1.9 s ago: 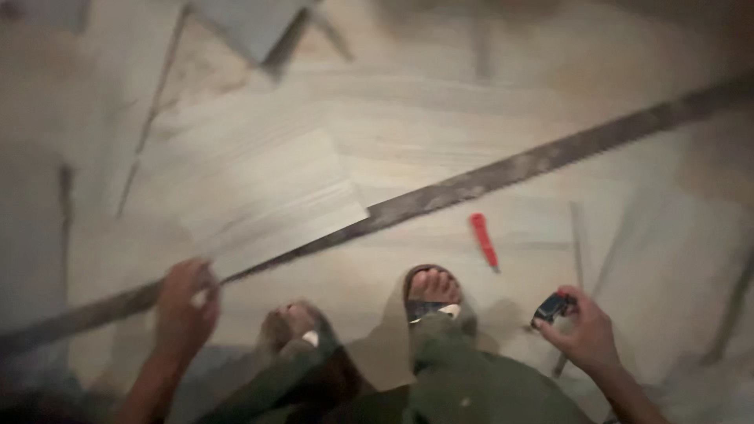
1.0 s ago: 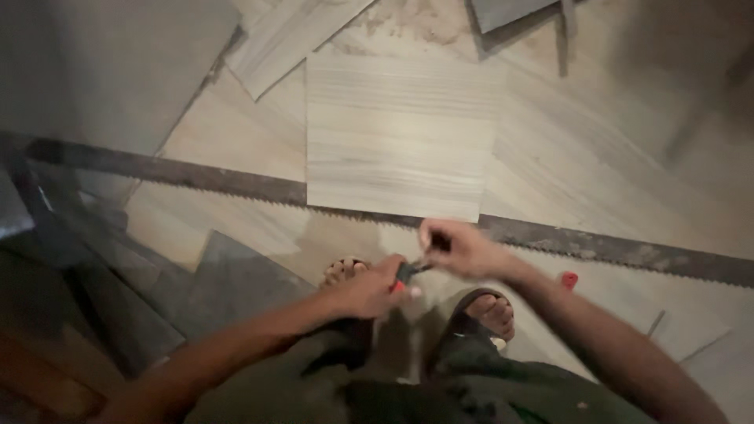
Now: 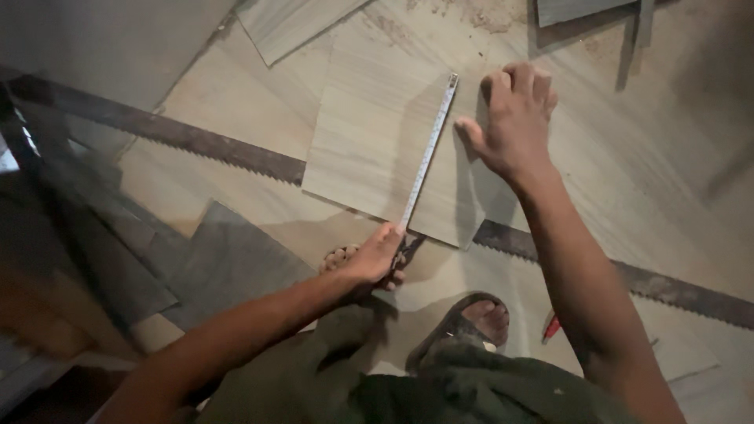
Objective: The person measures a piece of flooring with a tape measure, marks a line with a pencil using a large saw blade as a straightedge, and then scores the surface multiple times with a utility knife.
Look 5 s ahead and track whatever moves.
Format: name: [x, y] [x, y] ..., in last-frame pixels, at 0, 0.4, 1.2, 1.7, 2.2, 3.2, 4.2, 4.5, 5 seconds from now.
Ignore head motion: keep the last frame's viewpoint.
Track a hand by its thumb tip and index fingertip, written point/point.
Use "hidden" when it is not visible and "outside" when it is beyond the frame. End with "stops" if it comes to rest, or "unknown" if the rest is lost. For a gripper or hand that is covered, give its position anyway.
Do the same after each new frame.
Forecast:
light wood-grain flooring tile: [406, 135] [415, 158] [529, 154] [521, 167] [521, 174] [476, 173] [463, 171] [583, 192] [554, 142]
black and red tape measure: [391, 259] [378, 254] [404, 237] [405, 223] [409, 226] [402, 220] [365, 228] [281, 227] [302, 290]
left hand: [398, 230]/[402, 240] [399, 243]/[394, 246] [398, 242]/[402, 226] [404, 216]/[393, 211] [405, 215]/[393, 210] [405, 215]/[403, 212] [379, 226]/[364, 194] [299, 236]/[278, 194] [312, 295]/[301, 269]
right hand: [462, 125]/[486, 90] [498, 123]/[507, 128] [613, 181]/[627, 189] [619, 196]/[620, 208] [619, 201]/[605, 216] [570, 207]/[590, 204] [518, 246]/[560, 243] [642, 278]/[660, 283] [542, 258]/[533, 236]

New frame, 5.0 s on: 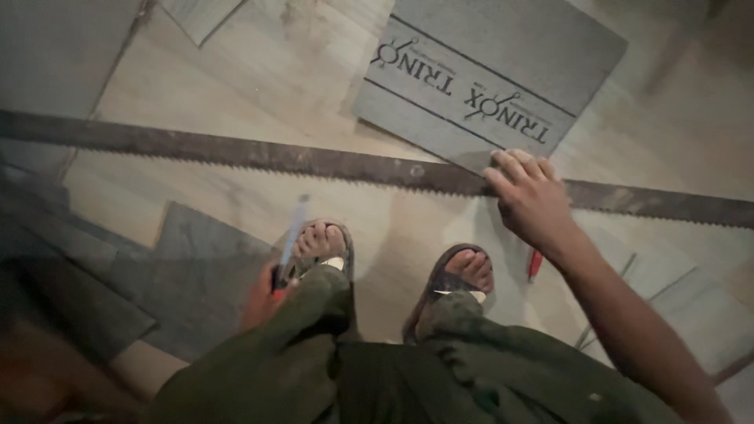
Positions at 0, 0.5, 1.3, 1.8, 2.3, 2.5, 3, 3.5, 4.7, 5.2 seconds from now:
light wood-grain flooring tile: [489, 77] [490, 84] [459, 67] [584, 159] [440, 149] [438, 161] [454, 179] [636, 245] [417, 151] [413, 148]
black and red tape measure: [279, 280] [274, 291] [259, 293] stops
long rusty saw blade: [406, 173] [406, 173] [406, 173] [406, 173] [406, 173] [406, 173] [371, 173] [422, 178] [423, 127] [421, 113]
left hand: [293, 287]/[277, 263] [304, 298]/[289, 276] [350, 85]/[317, 45] [371, 160]/[363, 152] [365, 220]/[364, 236] [363, 233]/[357, 242] [311, 188]/[294, 146] [305, 183]/[286, 149] [304, 135]/[279, 98] [317, 127]/[304, 67]
right hand: [502, 191]/[488, 169] [515, 161]/[556, 126] [520, 146]/[562, 121] outside [517, 201]/[541, 175] [502, 206]/[504, 188] [515, 231]/[514, 213] [649, 328]/[658, 325] [482, 196]/[492, 177] [462, 208]/[481, 169]

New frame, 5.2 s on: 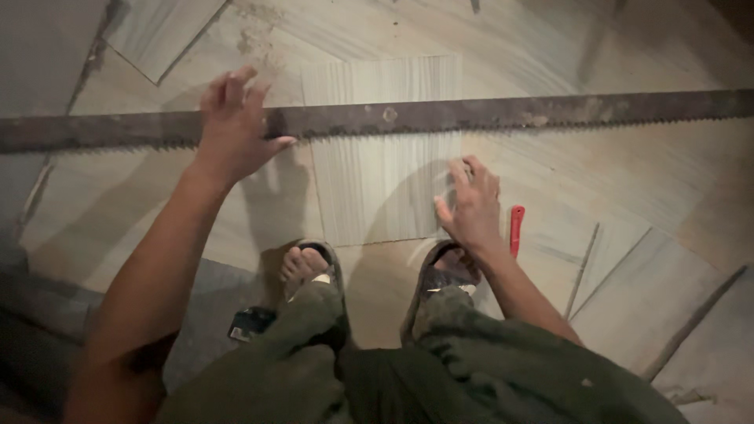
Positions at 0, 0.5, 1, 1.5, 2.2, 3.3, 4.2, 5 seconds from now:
long rusty saw blade: [388, 117] outside [381, 21] [379, 66] [399, 25] [386, 28] [397, 23] [379, 44]
left hand: [287, 146]/[266, 89] [334, 141]/[327, 65] [336, 139]/[330, 75] [334, 140]/[333, 92] [332, 138]/[322, 87] [343, 139]/[313, 91] [337, 137]/[311, 99] [339, 133]/[312, 98]
right hand: [439, 203]/[450, 163] [429, 203]/[432, 160] [430, 137]/[450, 55] [440, 143]/[453, 76] [447, 126]/[461, 73] [448, 127]/[463, 77] [454, 130]/[472, 92] [453, 126]/[471, 90]

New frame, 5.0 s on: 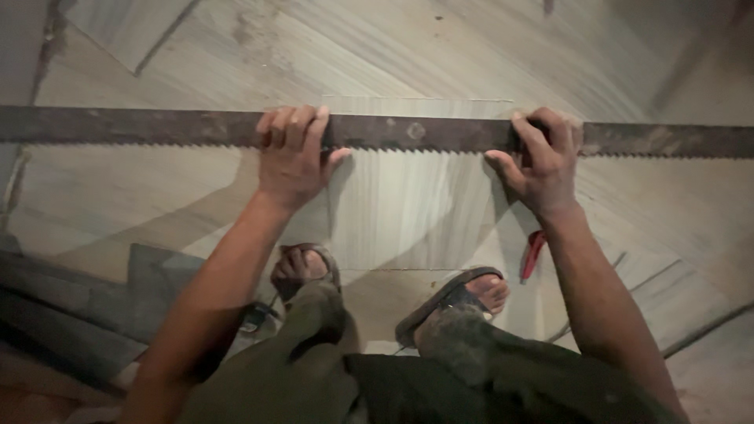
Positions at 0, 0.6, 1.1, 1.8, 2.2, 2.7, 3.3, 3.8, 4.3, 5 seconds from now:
long rusty saw blade: [412, 132] [412, 134] [395, 132] [405, 129] [340, 121] [329, 129] [333, 132] [354, 127] [411, 108] [411, 108]
red utility knife: [533, 254] [525, 253] [718, 328] [597, 151] [390, 110] [352, 119] [347, 124] [421, 130] [483, 125] [467, 126]
left hand: [350, 152]/[321, 111] [343, 153]/[323, 116] [314, 175]/[313, 133] [274, 173]/[290, 151] [346, 173]/[313, 126] [370, 145]/[295, 125] [365, 160]/[305, 131] [381, 145]/[301, 126] [402, 141]/[344, 116] [447, 140]/[443, 135]
right hand: [484, 154]/[513, 117] [515, 259]/[529, 259] [732, 312]/[731, 291] [572, 146]/[565, 156] [403, 127]/[409, 116] [358, 130]/[376, 122] [368, 133]/[373, 122] [451, 144]/[451, 129] [486, 144]/[484, 129] [507, 141]/[555, 64]

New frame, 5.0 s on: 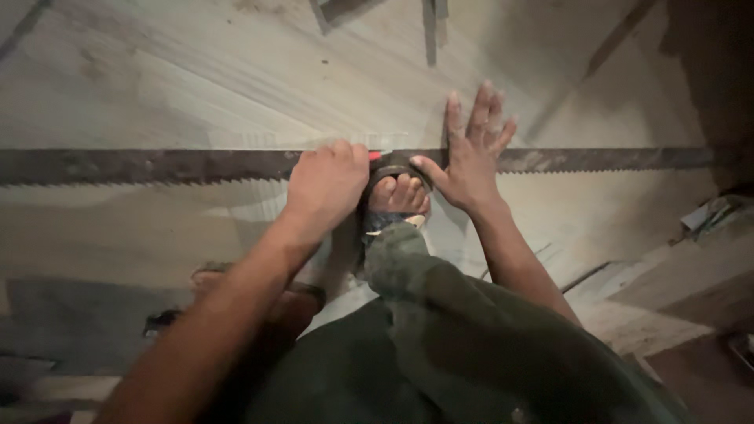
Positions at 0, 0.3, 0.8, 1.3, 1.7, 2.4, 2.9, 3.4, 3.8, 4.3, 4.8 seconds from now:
long rusty saw blade: [377, 161] [377, 161] [377, 161] [377, 161] [377, 161] [377, 161] [377, 161] [377, 161] [377, 161] [340, 119] [306, 103]
red utility knife: [372, 155] [383, 155] [388, 155] [391, 156] [291, 164] [390, 157] [395, 156] [220, 162] [200, 174] [223, 168] [220, 141]
left hand: [354, 168]/[349, 163] [363, 166]/[356, 162] [365, 166]/[360, 162] [377, 174]/[367, 165] [271, 174]/[260, 177] [368, 164]/[361, 161] [377, 170]/[367, 162] [183, 182]/[179, 180] [160, 182]/[175, 161] [215, 209]/[204, 148] [231, 193]/[199, 136]
right hand: [413, 162]/[453, 95] [413, 161]/[452, 95] [413, 160]/[453, 95] [418, 162]/[458, 97] [416, 162]/[456, 97] [414, 164]/[456, 97] [415, 164]/[456, 97] [416, 165]/[456, 102] [420, 160]/[461, 92] [419, 158]/[467, 86] [372, 217]/[405, 132]

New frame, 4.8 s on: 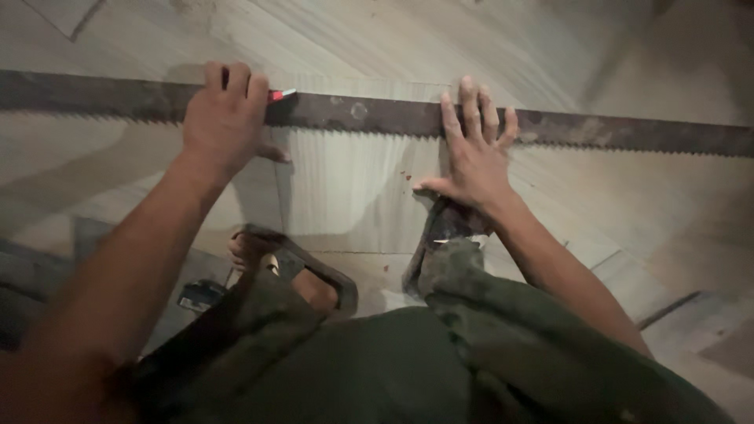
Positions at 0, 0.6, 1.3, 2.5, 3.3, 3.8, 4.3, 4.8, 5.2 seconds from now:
long rusty saw blade: [358, 113] [358, 120] [358, 128] [360, 125] [362, 127] [361, 128] [362, 127] [358, 137] [358, 137]
red utility knife: [276, 95] [268, 124] [266, 120] [267, 128] [268, 130] [262, 125] [268, 122] [276, 123] [332, 142]
left hand: [279, 151]/[258, 86] [280, 156]/[256, 95] [281, 143]/[254, 92] [280, 147]/[257, 99] [281, 147]/[253, 101] [283, 144]/[253, 106] [267, 137]/[258, 104] [254, 124]/[264, 112] [317, 118]/[336, 114]
right hand: [412, 187]/[448, 96] [418, 176]/[449, 115] [422, 153]/[451, 118] [433, 150]/[453, 117] [433, 147]/[453, 115] [454, 140]/[484, 103] [496, 134]/[573, 77] [501, 141]/[569, 90] [386, 171]/[359, 126]

